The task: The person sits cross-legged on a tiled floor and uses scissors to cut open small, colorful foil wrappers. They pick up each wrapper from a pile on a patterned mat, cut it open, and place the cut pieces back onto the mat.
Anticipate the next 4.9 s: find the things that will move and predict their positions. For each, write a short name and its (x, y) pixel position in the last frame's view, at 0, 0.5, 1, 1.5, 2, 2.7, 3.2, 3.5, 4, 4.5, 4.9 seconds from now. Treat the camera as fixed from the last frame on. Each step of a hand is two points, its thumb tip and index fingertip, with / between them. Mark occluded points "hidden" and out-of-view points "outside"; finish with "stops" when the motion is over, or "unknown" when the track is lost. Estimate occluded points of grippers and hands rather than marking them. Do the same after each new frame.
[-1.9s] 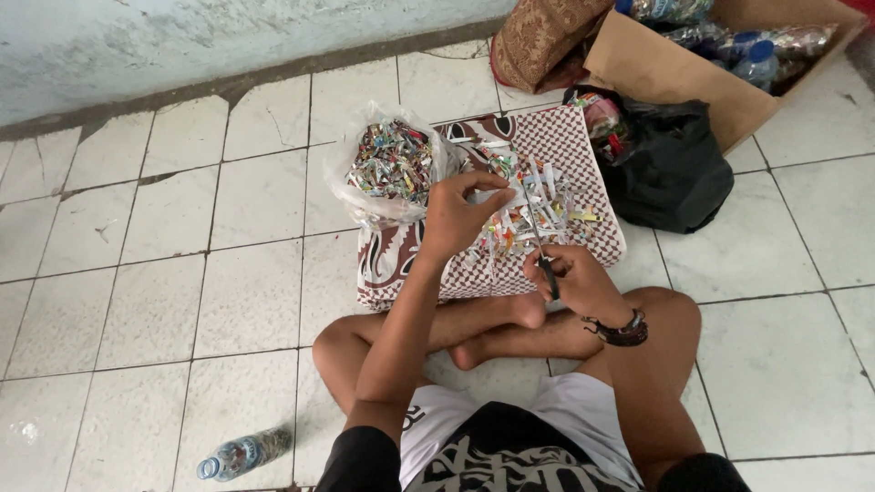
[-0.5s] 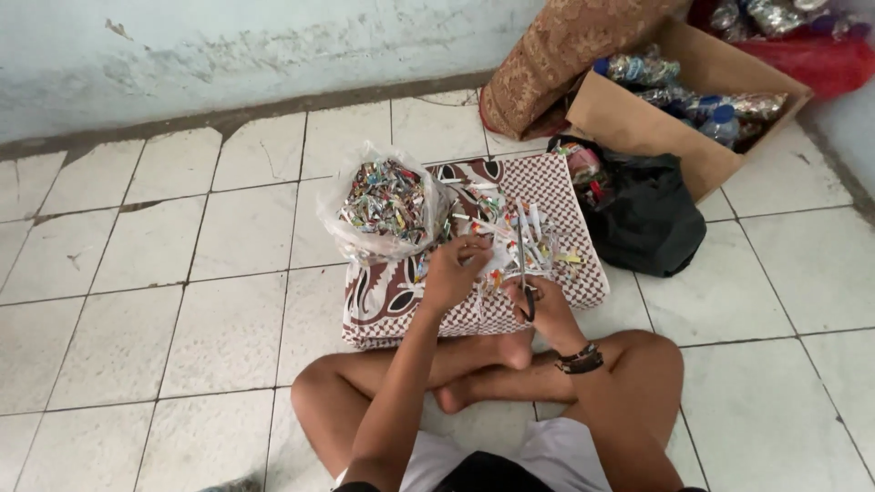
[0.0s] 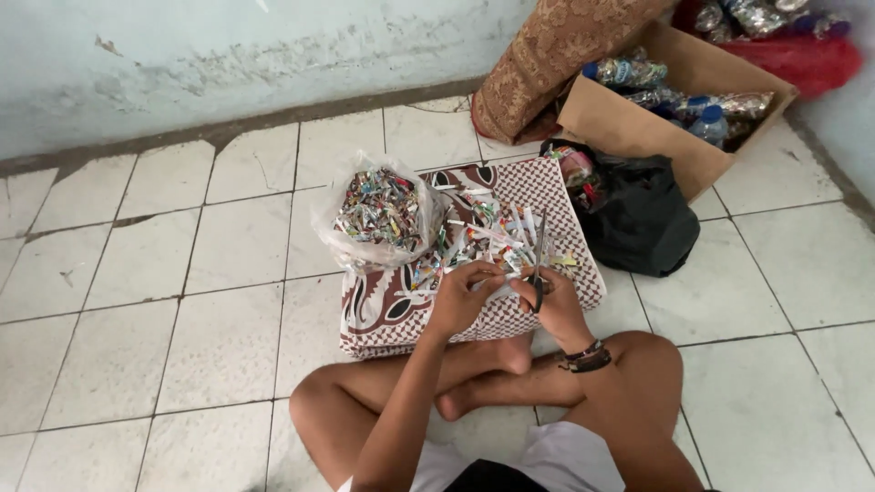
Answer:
black-handled scissors: (539, 271) (536, 277) (536, 296) (550, 288) (555, 276) (572, 279) (497, 249) (492, 278) (492, 296) stops
white translucent wrapper: (503, 286) (492, 292) (501, 312) (512, 324) (481, 312) (520, 324) (426, 285) (422, 264) (439, 254) (443, 263) (447, 265)
left hand: (503, 278)/(505, 272) (487, 287)/(488, 277) (499, 318)/(498, 304) (506, 341)/(500, 328) (491, 335)/(483, 330) (529, 346)/(519, 339) (443, 293)/(440, 294) (442, 272)/(438, 273) (467, 253)/(461, 259) (470, 262)/(462, 276) (474, 267)/(466, 280)
right hand: (510, 282)/(518, 279) (505, 291)/(510, 285) (513, 313)/(514, 306) (527, 297)/(534, 294) (533, 285)/(541, 272) (547, 292)/(546, 281) (477, 252)/(475, 254) (482, 280)/(480, 306) (476, 302)/(479, 316) stops

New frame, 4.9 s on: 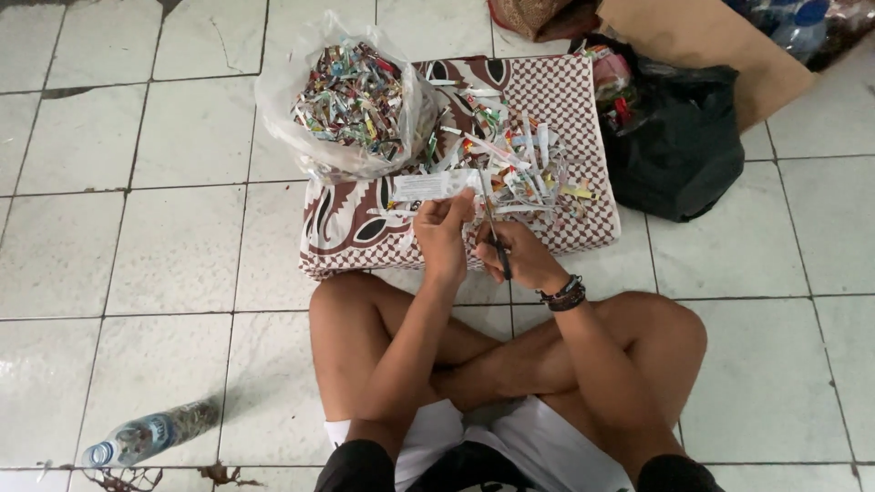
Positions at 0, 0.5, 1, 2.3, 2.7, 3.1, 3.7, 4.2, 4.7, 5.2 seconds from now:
left hand: (471, 190)/(459, 207) (466, 192)/(455, 205) (450, 186)/(455, 197) (460, 189)/(456, 198) (448, 189)/(451, 195) (474, 193)/(468, 204) (453, 194)/(453, 196) (465, 194)/(460, 196) (468, 197)/(457, 192) (459, 193)/(453, 187)

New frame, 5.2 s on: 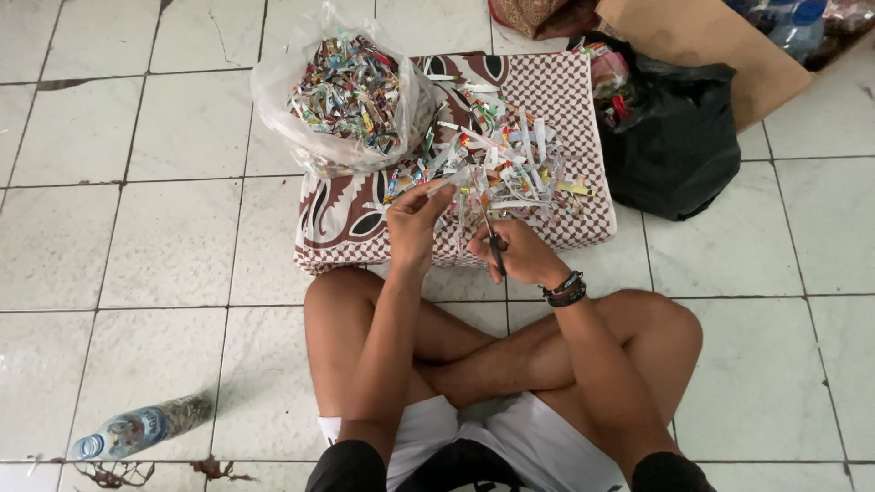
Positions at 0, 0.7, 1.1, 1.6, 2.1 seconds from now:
left hand: (454, 187)/(448, 181) (458, 192)/(443, 187) (457, 193)/(441, 189) (459, 195)/(445, 191) (467, 199)/(455, 191)

